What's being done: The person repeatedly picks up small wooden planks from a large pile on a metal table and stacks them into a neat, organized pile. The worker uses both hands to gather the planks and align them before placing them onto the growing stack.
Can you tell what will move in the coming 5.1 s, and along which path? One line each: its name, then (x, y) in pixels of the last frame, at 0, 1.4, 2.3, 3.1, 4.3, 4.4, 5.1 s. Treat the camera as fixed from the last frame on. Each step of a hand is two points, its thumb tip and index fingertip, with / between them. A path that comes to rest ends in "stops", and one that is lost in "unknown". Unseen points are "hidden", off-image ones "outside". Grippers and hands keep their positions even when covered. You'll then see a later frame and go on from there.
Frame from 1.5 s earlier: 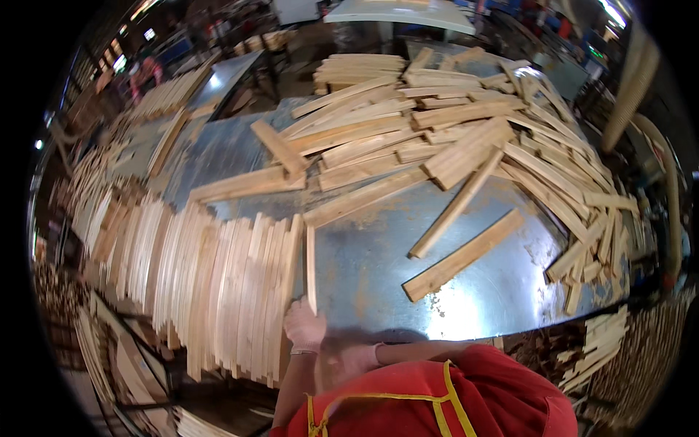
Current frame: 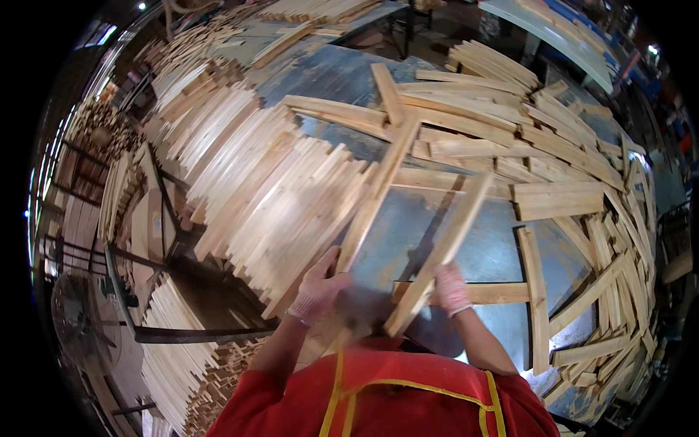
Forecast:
wooden plank: (377, 199) (258, 169) (273, 215) hidden hidden hidden hidden
wooden plank: (439, 253) (342, 229) (342, 229) hidden hidden hidden hidden
wooden plank: (464, 293) (443, 265) (371, 231) hidden hidden hidden hidden
wooden plank: (535, 297) (535, 297) (535, 297) (535, 297) (470, 282) (472, 280) (425, 247)
wooden plank: (448, 181) (448, 181) (448, 181) (455, 197) hidden hidden hidden
wooden plank: hidden hidden hidden (582, 236) (531, 249) (524, 248) (452, 260)
pale wooden plank: hidden hidden (631, 303) (631, 303) (614, 310) (610, 309) (597, 310)
left hand: (349, 275)/(338, 250) (250, 211)/(236, 199) (311, 280)/(309, 255) (325, 258)/(322, 240) (472, 311)/(467, 271) (473, 314)/(468, 276) (417, 281)/(403, 268)
right hand: (431, 264)/(435, 257) (454, 288)/(468, 259) (359, 233)/(365, 242) (442, 210)/(452, 217) (537, 275)/(551, 262) (527, 281)/(539, 268) (444, 307)/(448, 292)

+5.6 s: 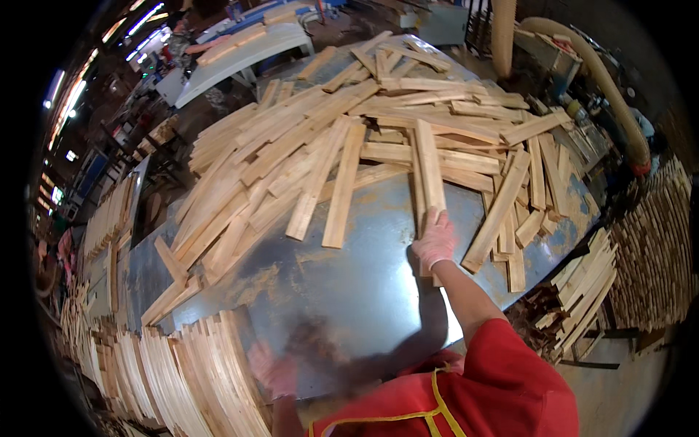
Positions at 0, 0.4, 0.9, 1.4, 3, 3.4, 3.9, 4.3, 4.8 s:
pale wooden plank: (431, 191) (392, 225) (347, 306) (294, 339) hidden hidden hidden hidden hidden
wooden plank: (419, 194) (376, 226) (343, 303) (293, 333) hidden hidden hidden hidden hidden
wooden plank: (496, 211) (496, 208) (402, 304) (307, 335) hidden hidden hidden hidden hidden
wooden plank: (318, 178) (318, 178) (318, 178) (318, 178) (349, 223) (310, 336) hidden hidden hidden
wooden plank: (344, 185) (344, 185) (344, 185) (344, 185) (402, 197) (327, 321) hidden hidden hidden
pair of wooden planks: hidden (425, 134) (425, 134) (425, 134) (425, 134) (425, 134) (425, 134) (365, 196) (359, 190)
wooden plank: hidden hidden hidden hidden hidden hidden (438, 166) (423, 177) (403, 165)
left hand: (290, 358)/(262, 343) (401, 303)/(374, 269) (345, 366)/(338, 340) (312, 377)/(285, 360) (353, 287)/(340, 272) (346, 395)/(334, 379) (300, 397)/(268, 389) (383, 285)/(354, 256) (358, 259)/(334, 236)
right hand: (415, 245)/(432, 212) (467, 227)/(482, 213) (390, 332)/(403, 306) (343, 346)/(339, 341) (406, 214)/(413, 185) (329, 353)/(334, 328) (306, 325)/(302, 315) (445, 186)/(454, 167) (416, 209)/(425, 184)

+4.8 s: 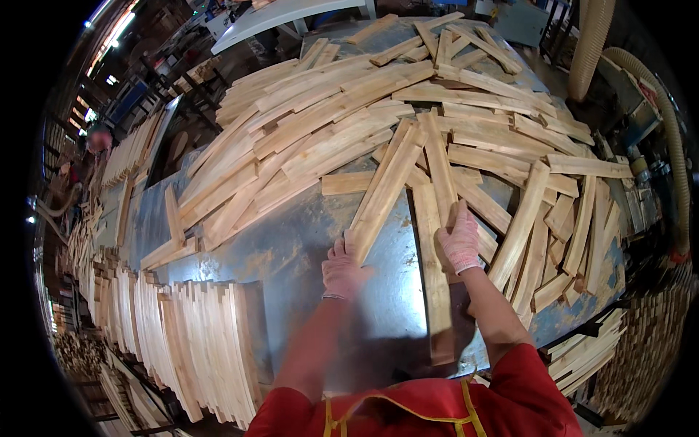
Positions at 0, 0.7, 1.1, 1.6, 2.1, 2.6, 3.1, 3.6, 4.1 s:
pair of wooden planks: (384, 191) (268, 352) (249, 360) hidden hidden hidden hidden hidden hidden
wooden plank: (441, 180) (290, 340) (259, 361) hidden hidden hidden hidden hidden hidden
knotty wooden plank: (434, 271) (434, 271) (434, 271) (413, 280) (375, 297) (288, 380) (240, 389) hidden hidden
wooden plank: (519, 227) (519, 227) (519, 227) (519, 227) (436, 209) (356, 307) (299, 331) hidden hidden
wooden plank: hidden (424, 190) (424, 190) (424, 190) (417, 219) (341, 324) (290, 338) hidden hidden
wooden plank: hidden hidden hidden hidden hidden (535, 267) (535, 267) (535, 267) (508, 253)
left hand: (362, 266)/(344, 233) (301, 402)/(285, 381) (320, 390)/(293, 369) (423, 350)/(414, 323) (397, 341)/(381, 312) (333, 375)/(336, 354) (303, 389)/(292, 371) (285, 371)/(261, 355) (431, 316)/(415, 287)
right hand: (441, 231)/(460, 205) (296, 376)/(309, 345) (300, 332)/(305, 316) (482, 217)/(496, 192) (443, 265)/(458, 226) (361, 352)/(352, 330) (303, 379)/(312, 350) (398, 292)/(405, 277) (467, 290)/(490, 271)

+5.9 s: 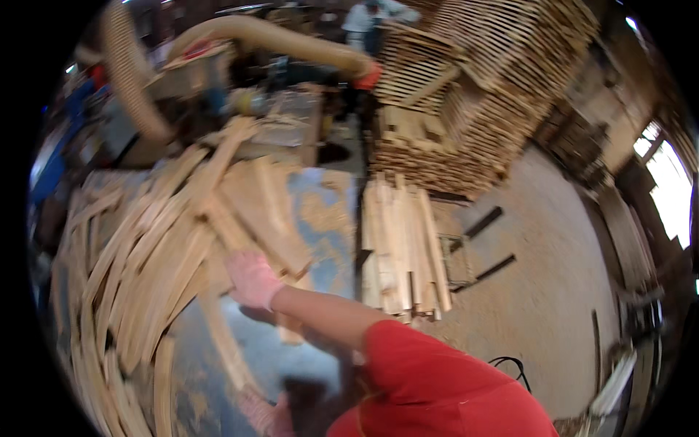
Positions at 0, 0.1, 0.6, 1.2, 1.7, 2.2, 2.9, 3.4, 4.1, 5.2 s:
wooden plank: (227, 344) (235, 346) (241, 364) outside hidden hidden hidden hidden hidden hidden
small bunch of wooden planks: (249, 229) (257, 227) (284, 286) outside hidden hidden hidden hidden hidden hidden
bunch of wooden planks: (165, 292) (165, 292) (165, 292) (165, 292) (165, 292) (173, 292) (184, 355) outside outside hidden
wooden plank: (164, 388) (164, 388) (164, 388) (164, 388) (164, 388) (164, 388) (164, 388) (164, 388) (180, 411) outside
pair of wooden planks: hidden hidden hidden hidden hidden (153, 290) (146, 344) (159, 366) (159, 366) (233, 417)
left hand: (278, 399)/(246, 393) (268, 394)/(241, 388) (277, 414)/(254, 408) outside outside (226, 353)/(227, 346) (210, 342)/(208, 336) outside outside outside
right hand: (243, 300)/(235, 275) (270, 259)/(271, 229) (293, 352)/(294, 312) outside outside (184, 237)/(189, 223) (209, 333)/(210, 320) outside (210, 416)/(192, 409) (276, 406)/(248, 386)

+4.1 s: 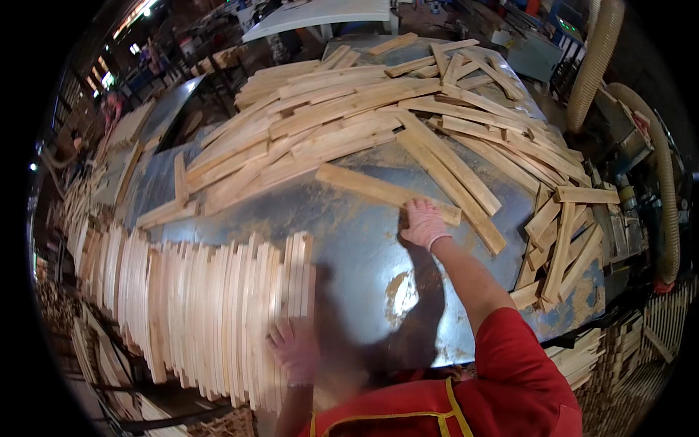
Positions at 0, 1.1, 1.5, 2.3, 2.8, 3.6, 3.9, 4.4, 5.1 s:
wooden plank: (388, 193) (361, 259) (323, 322) hidden hidden hidden hidden hidden hidden
pair of wooden planks: (451, 177) (425, 255) (322, 337) hidden hidden hidden hidden hidden hidden
large bundle of aligned planks: hidden hidden (289, 343) (327, 313) (217, 275) (295, 345) (268, 346) (292, 328) (305, 342)
left hand: (313, 335)/(293, 315) (373, 320)/(355, 297) (293, 388)/(279, 381) (307, 314)/(290, 317) (250, 279)/(197, 239) (249, 355)/(239, 343) (210, 380)/(214, 382) (274, 390)/(265, 374) (247, 330)/(238, 329)
right hand: (402, 228)/(404, 209) (436, 295)/(443, 265) (336, 364)/(343, 343) (357, 285)/(358, 268) (382, 197)/(395, 161) (356, 331)/(354, 306) (338, 334)/(342, 304) (353, 274)/(359, 260) (358, 303)/(372, 287)

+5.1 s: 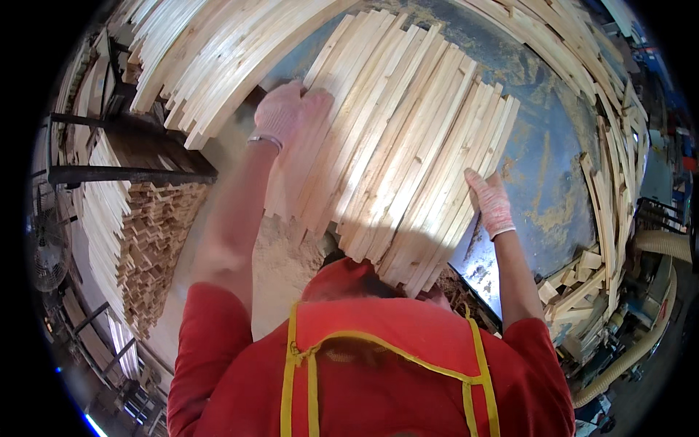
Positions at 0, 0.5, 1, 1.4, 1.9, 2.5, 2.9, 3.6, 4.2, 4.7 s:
large bundle of aligned planks: (393, 158) (400, 139) (378, 121) (383, 123) (365, 135) (312, 189) (198, 226) (108, 298) (93, 301) (107, 269)
wooden plank: hidden (427, 144) (472, 86) (230, 24) (212, 28) (212, 28) hidden hidden hidden hidden
left hand: (323, 94)/(304, 87) (342, 130)/(326, 101) (456, 129)/(435, 103) (227, 13)/(225, 8) (339, 103)/(313, 88) (287, 169)/(264, 126) (148, 288)/(120, 245) (111, 338)/(106, 333) (99, 324)/(101, 320) (106, 286)/(111, 286)
right hand: (468, 168)/(477, 166) (464, 72)/(475, 52) (551, 87)/(561, 74) (486, 172)/(489, 157) (477, 168)/(483, 170) (453, 163)/(450, 168) (302, 182)/(318, 162) (104, 250)/(104, 231) (86, 269)/(89, 252) (105, 249)/(109, 235)

